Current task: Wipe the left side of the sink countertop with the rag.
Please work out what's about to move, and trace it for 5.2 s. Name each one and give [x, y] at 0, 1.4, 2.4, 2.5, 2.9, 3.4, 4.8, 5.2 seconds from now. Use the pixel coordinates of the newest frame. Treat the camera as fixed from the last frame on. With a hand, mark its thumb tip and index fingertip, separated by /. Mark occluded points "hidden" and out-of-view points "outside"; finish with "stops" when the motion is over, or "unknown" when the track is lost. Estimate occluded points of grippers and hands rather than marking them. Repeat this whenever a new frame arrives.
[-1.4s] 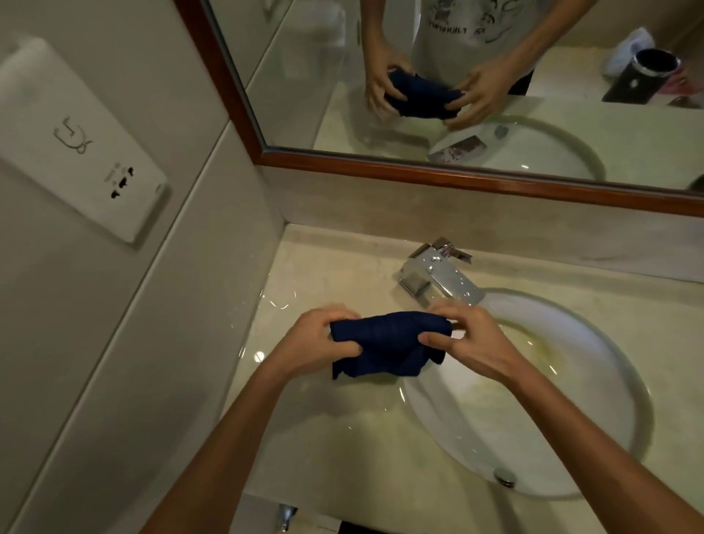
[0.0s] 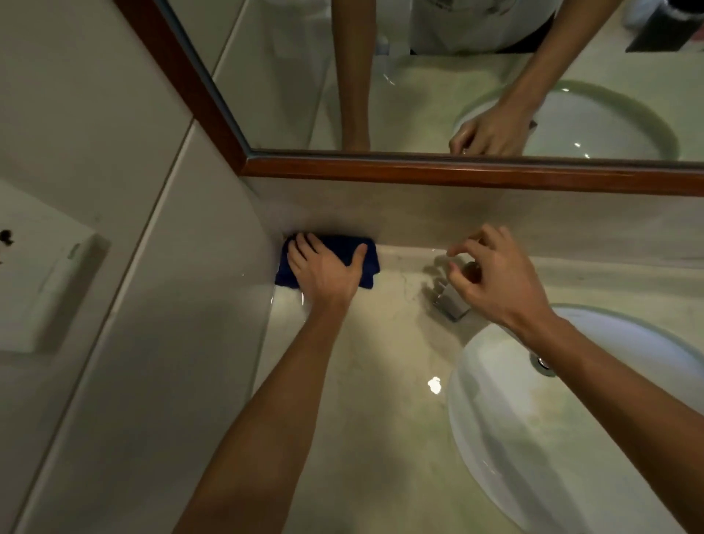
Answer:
dark blue rag: [339, 255] [332, 265] [311, 384] [309, 392] [304, 413] [283, 464] [495, 408] [371, 466]
left hand: [359, 244]/[306, 239] [316, 247]/[308, 240] [286, 378]/[280, 370] [283, 388]/[278, 379] [274, 430]/[265, 404] [261, 488]/[237, 476] [506, 431]/[483, 408] [383, 477]/[367, 461]
right hand: [450, 263]/[454, 255] [442, 265]/[448, 268] [454, 302]/[451, 272] [454, 302]/[452, 273] [454, 307]/[452, 276] [458, 312]/[454, 281] [449, 310]/[449, 281] [453, 306]/[448, 282]

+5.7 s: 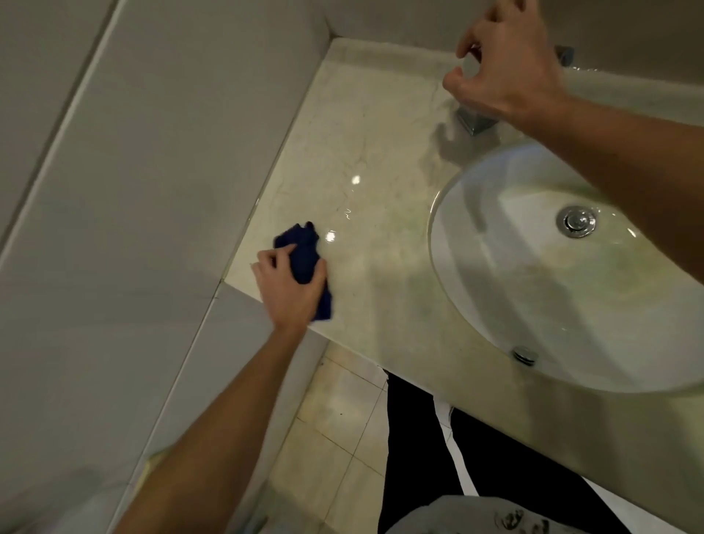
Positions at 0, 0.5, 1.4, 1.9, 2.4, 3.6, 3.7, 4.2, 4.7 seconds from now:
dark blue rag: [305, 260] [550, 299] [351, 253] [320, 162] [433, 64] [493, 189] [492, 204] [342, 128] [432, 195]
left hand: [322, 261]/[296, 252] [559, 319]/[534, 283] [367, 274]/[331, 238] [316, 169]/[315, 146] [434, 84]/[433, 40] [498, 207]/[469, 189] [495, 218]/[479, 219] [348, 138]/[336, 124] [439, 221]/[414, 199]
right hand: [446, 70]/[465, 56] [452, 69]/[466, 56] [455, 60]/[465, 51] [457, 60]/[466, 53] [460, 60]/[468, 48] [455, 62]/[467, 46] stops

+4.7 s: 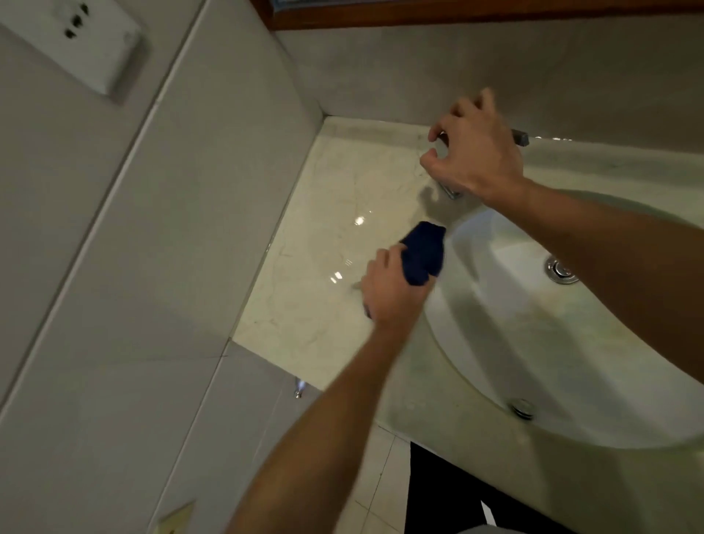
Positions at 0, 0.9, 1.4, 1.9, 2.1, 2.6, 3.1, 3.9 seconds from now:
dark blue rag: [420, 253] [320, 281] [497, 295] [336, 299] [342, 283] [346, 285] [322, 290] [317, 113]
left hand: [428, 278]/[404, 258] [334, 295]/[310, 286] [505, 307]/[486, 300] [286, 285]/[289, 287] [375, 293]/[336, 278] [359, 280]/[337, 282] [343, 291]/[303, 287] [298, 147]/[302, 120]

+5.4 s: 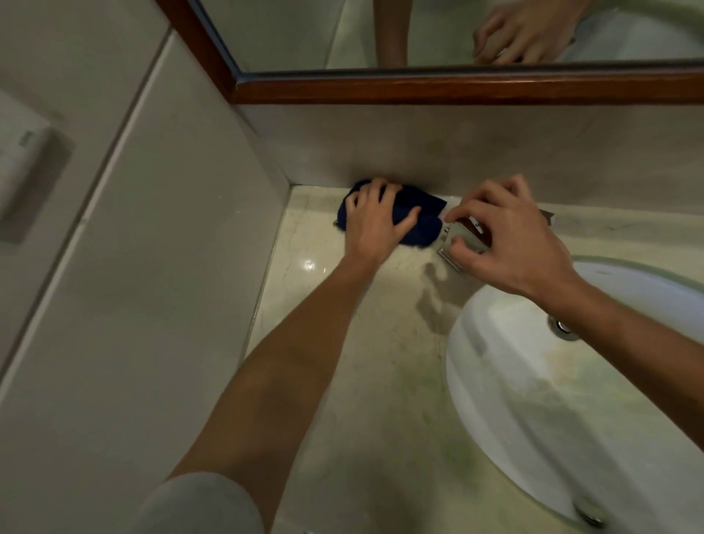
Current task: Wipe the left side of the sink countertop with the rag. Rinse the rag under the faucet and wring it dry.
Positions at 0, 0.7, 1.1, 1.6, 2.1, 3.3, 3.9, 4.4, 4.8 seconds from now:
dark blue rag: [400, 212] [328, 261] [299, 384] [464, 474] [497, 475] [424, 398] [568, 528] [496, 329] [519, 331]
chrome faucet lever handle: [547, 217] [547, 217] [547, 217] [547, 217] [547, 217] [547, 217] [547, 217] [547, 217] [527, 210]
left hand: [411, 208]/[394, 194] [325, 255]/[308, 244] [293, 380]/[270, 373] [489, 474]/[429, 490] [509, 479]/[475, 486] [468, 408]/[398, 388] [595, 532]/[548, 515] [507, 337]/[504, 350] [519, 310]/[514, 297]
right hand: [453, 236]/[448, 214] [455, 233]/[448, 208] [454, 237]/[446, 215] [458, 240]/[454, 218] [463, 235]/[453, 219] [456, 232]/[448, 215] [466, 240]/[453, 224] [537, 176]/[517, 170] [539, 214]/[528, 205]

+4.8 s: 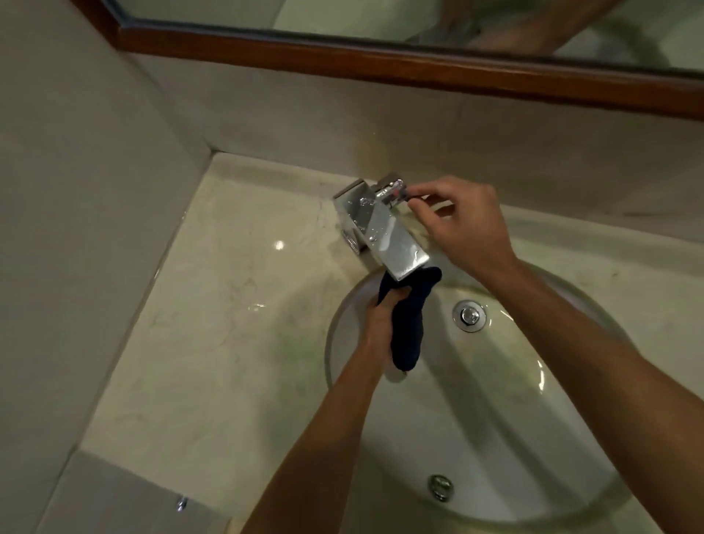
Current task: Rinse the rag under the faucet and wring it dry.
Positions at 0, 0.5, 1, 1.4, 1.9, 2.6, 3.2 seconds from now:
dark blue rag: [407, 315] [412, 311] [417, 309] [399, 301] [405, 303] [408, 309] [470, 348]
chrome faucet lever handle: [399, 193] [417, 199] stops
left hand: [406, 294]/[412, 284] [411, 291]/[414, 297] [449, 326]/[414, 291] [411, 305]/[393, 276] [432, 314]/[407, 285] [409, 307]/[403, 284] [471, 296]/[480, 296]
right hand: [412, 198]/[404, 188] [457, 231]/[455, 232] [427, 269]/[416, 303] [403, 354]/[405, 291] [408, 317]/[421, 314] [438, 208]/[440, 180] [465, 316]/[448, 330]

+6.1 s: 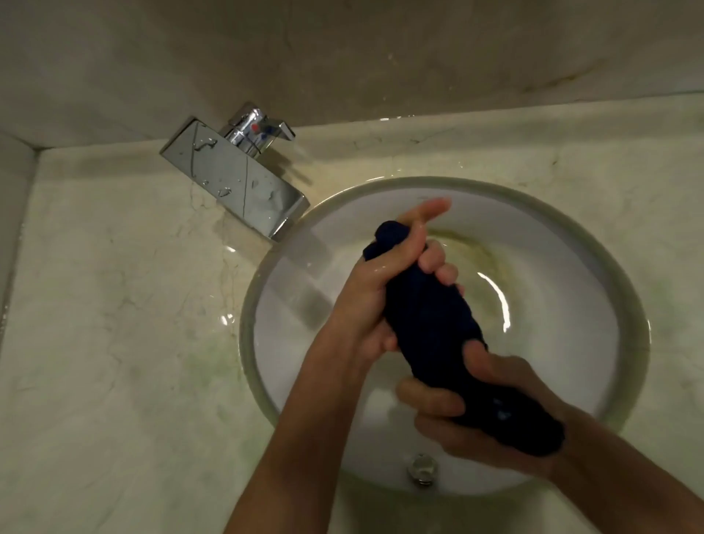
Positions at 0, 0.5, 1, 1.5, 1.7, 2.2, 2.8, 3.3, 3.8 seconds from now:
dark blue rag: [445, 341] [412, 307] [404, 331] [440, 319] [431, 346] [455, 311] [528, 283] [534, 283] [598, 290]
left hand: [440, 236]/[454, 220] [405, 263]/[409, 270] [389, 277]/[389, 274] [427, 254]/[428, 258] [421, 291]/[417, 283] [439, 243]/[380, 231] [504, 256]/[515, 253] [556, 245]/[509, 238] [606, 217]/[608, 219]
right hand: [462, 356]/[391, 361] [393, 330]/[407, 329] [382, 346]/[407, 326] [416, 372]/[427, 356] [440, 374]/[448, 361] [464, 360]/[483, 310] [531, 376]/[505, 312] [592, 280]/[567, 257] [608, 273]/[551, 271]

